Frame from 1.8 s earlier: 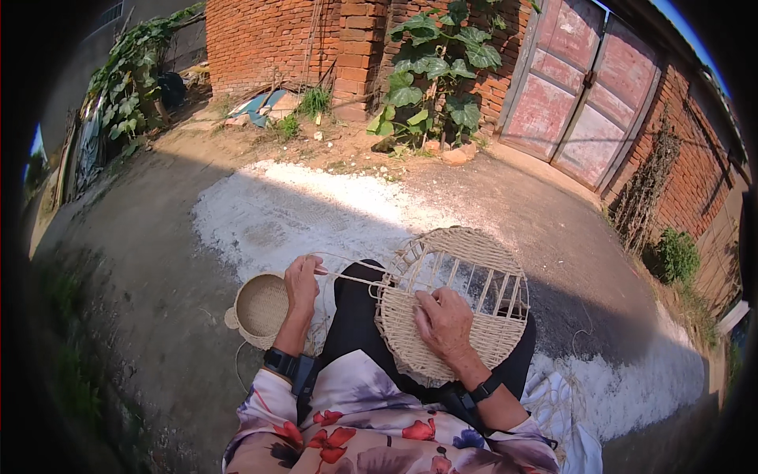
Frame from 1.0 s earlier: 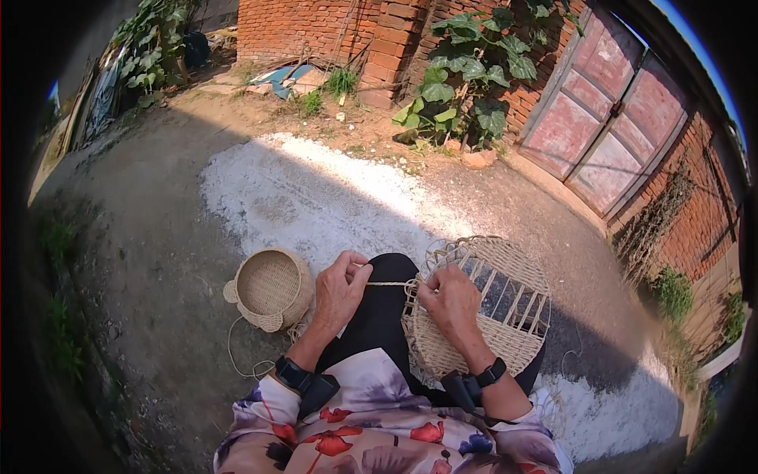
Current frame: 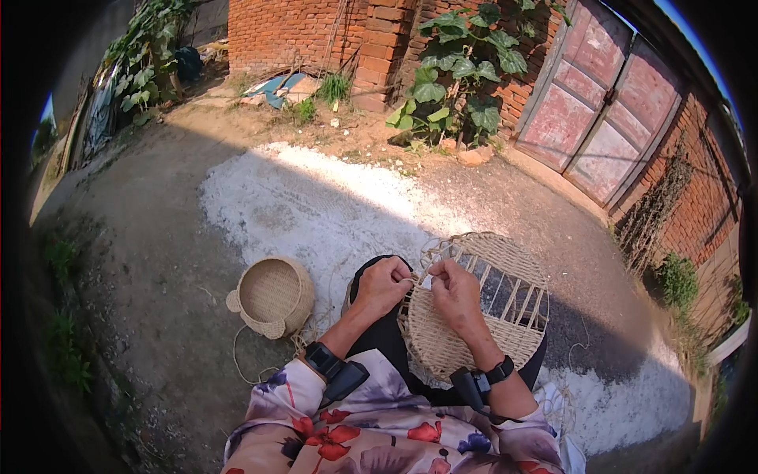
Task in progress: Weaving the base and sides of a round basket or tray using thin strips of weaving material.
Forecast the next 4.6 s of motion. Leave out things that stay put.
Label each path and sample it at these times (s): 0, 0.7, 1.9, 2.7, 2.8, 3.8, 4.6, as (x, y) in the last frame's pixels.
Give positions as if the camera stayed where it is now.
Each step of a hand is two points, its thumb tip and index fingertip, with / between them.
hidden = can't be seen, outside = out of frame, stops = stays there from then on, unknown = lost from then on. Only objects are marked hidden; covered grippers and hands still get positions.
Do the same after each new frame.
short beige weaving cord: (419, 281) (425, 277) (418, 280) (407, 280) (406, 281) (485, 308) (515, 304)
left hand: (407, 282)/(404, 278) (415, 283)/(416, 273) (408, 283)/(408, 280) (398, 284)/(400, 284) (397, 284)/(400, 284) (420, 291)/(419, 283) (433, 292)/(433, 288)
right hand: (435, 280)/(435, 276) (434, 281)/(433, 270) (423, 291)/(426, 282) (415, 284)/(420, 285) (414, 285)/(419, 286) (460, 336)/(450, 322) (493, 295)/(482, 298)

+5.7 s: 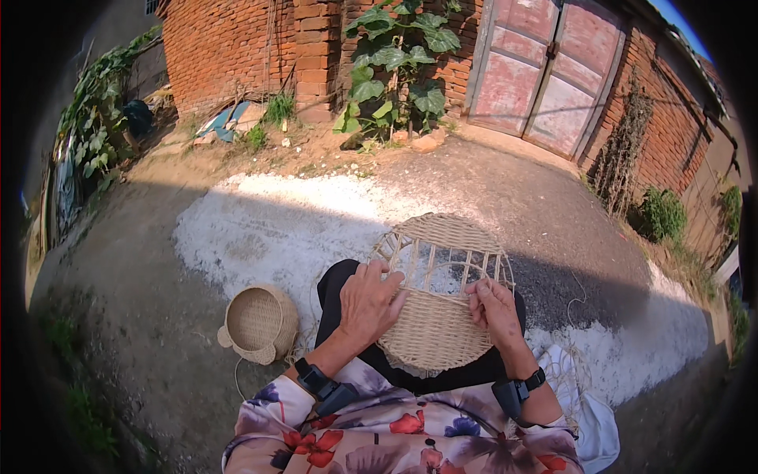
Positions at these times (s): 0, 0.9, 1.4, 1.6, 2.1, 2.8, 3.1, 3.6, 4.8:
partly woven round basket: (441, 292) (436, 290) (434, 291) (433, 290) (440, 292) (457, 294) (449, 293) stops
short beige weaving cord: (456, 267) (445, 266) (493, 251) (465, 265) (490, 280) (499, 297) (500, 294) (498, 290) (505, 291)
left hand: (404, 290)/(400, 278) (430, 291)/(427, 289) (459, 289)/(458, 287) (458, 292)/(455, 290) (463, 289)/(462, 288) (481, 288)/(475, 285) (476, 296)/(467, 293) (492, 292)/(485, 290) (491, 269)/(489, 273)
right hand: (477, 284)/(468, 291) (457, 279)/(459, 277) (482, 256)/(477, 259) (465, 272)/(466, 267) (502, 290)/(497, 286) (513, 315)/(507, 314) (510, 305)/(511, 297) (497, 302)/(504, 293) (518, 296)/(522, 296)

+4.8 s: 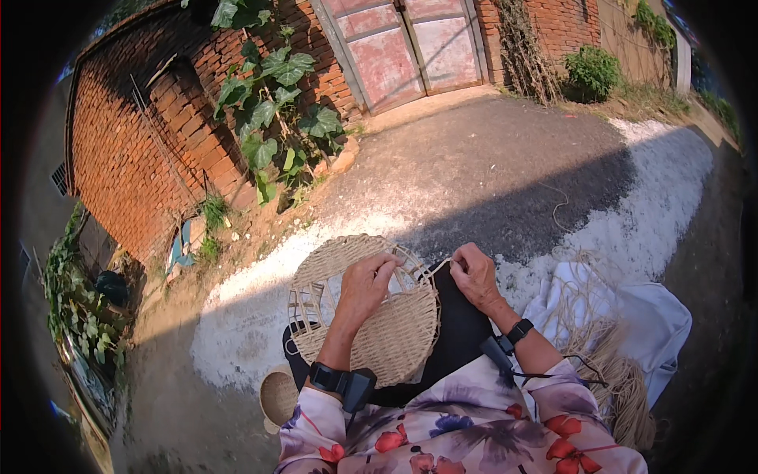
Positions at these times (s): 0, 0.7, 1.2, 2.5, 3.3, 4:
short beige weaving cord: (437, 268) (438, 258) (402, 275) (397, 296) hidden hidden
left hand: (394, 266)/(399, 268) (417, 285)/(413, 277) (403, 282)/(399, 282) (385, 302)/(379, 301) (290, 331)/(297, 327) (305, 346)/(302, 336)
right hand: (455, 264)/(458, 262) (459, 246)/(460, 245) (421, 295)/(415, 270) (409, 306)/(412, 283) (445, 272)/(439, 267) (441, 276)/(437, 274)

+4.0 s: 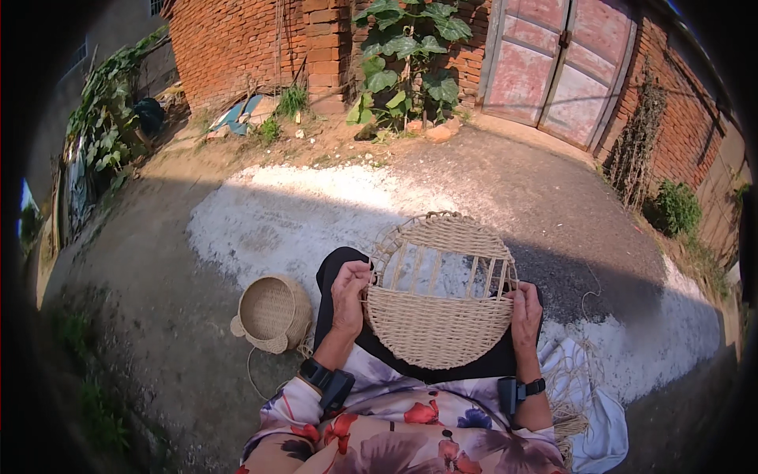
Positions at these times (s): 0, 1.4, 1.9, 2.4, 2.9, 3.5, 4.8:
partly woven round basket: (439, 290) (477, 264) (460, 269) (441, 291) (444, 284) stops
left hand: (364, 277)/(367, 266) (486, 205)/(480, 197) (375, 256)/(375, 254) (371, 321)/(364, 320) (383, 282)/(380, 278) (416, 284)/(419, 274) (419, 292)/(421, 274)
right hand: (520, 291)/(514, 287) (579, 273)/(584, 260) (549, 270)/(528, 263) (512, 245)/(495, 258) (436, 297)/(441, 286) (442, 299)/(443, 295) (433, 297)/(436, 286)

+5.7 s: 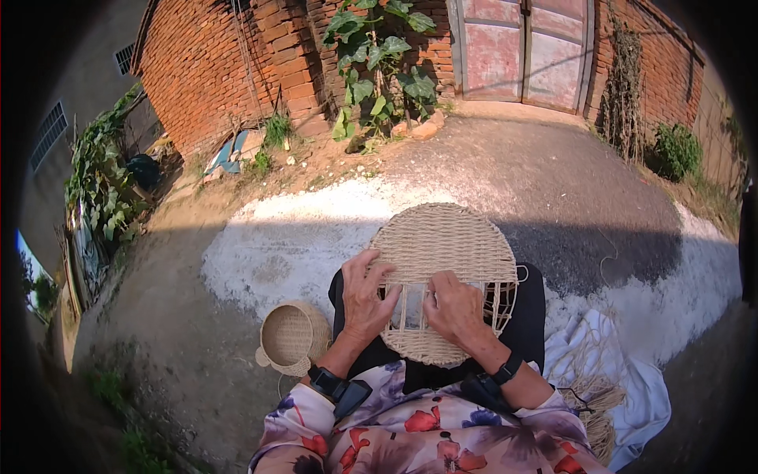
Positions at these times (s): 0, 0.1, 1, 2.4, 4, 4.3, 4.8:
long beige weaving cord: hidden hidden hidden (541, 398) (522, 322) (520, 322) (558, 355)
left hand: (394, 290)/(392, 269) (397, 288)/(394, 269) (406, 280)/(404, 267) (398, 275)/(395, 271) (218, 237)/(224, 239) (186, 258)/(190, 259) (195, 251)/(201, 249)
right hand: (430, 296)/(436, 289) (430, 295)/(436, 289) (470, 283)/(479, 284) (520, 405)/(521, 401) (649, 315)/(651, 320) (666, 305)/(672, 309) unknown

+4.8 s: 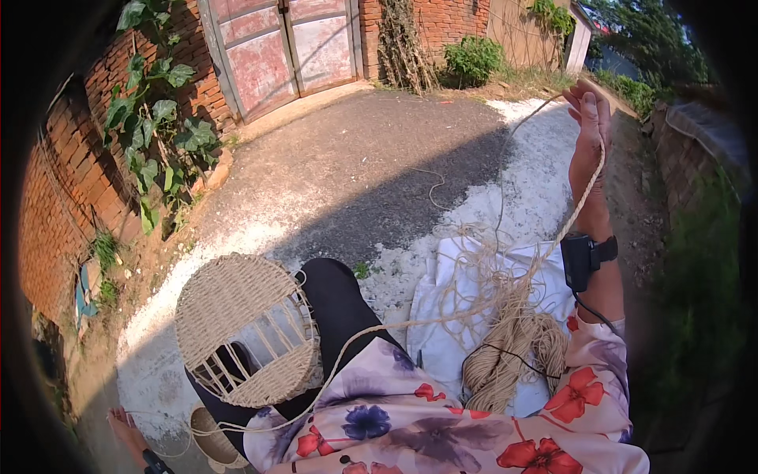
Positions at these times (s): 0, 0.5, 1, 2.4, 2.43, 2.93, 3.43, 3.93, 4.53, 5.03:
long beige weaving cord: (385, 327) (262, 434) (287, 280) (327, 288) (319, 289) (305, 297) (269, 374) (244, 426) (264, 415) (263, 416)
left hand: (104, 413)/(107, 409) (121, 345)/(143, 346) (126, 366)/(129, 359) (222, 355)/(214, 346) (199, 352)/(190, 345) (196, 357)/(190, 350) (262, 382)/(266, 370) (185, 423)/(191, 420) (222, 380)/(217, 383) (225, 373)/(228, 369)
right hand: (569, 103)/(565, 97) (336, 289)/(319, 249) (411, 215)/(413, 226) (335, 288)/(336, 291) (328, 296)/(330, 301) (310, 303)/(312, 305) (272, 378)/(270, 378) (279, 370)/(279, 365) (243, 361)/(243, 356) (241, 371)/(242, 364)

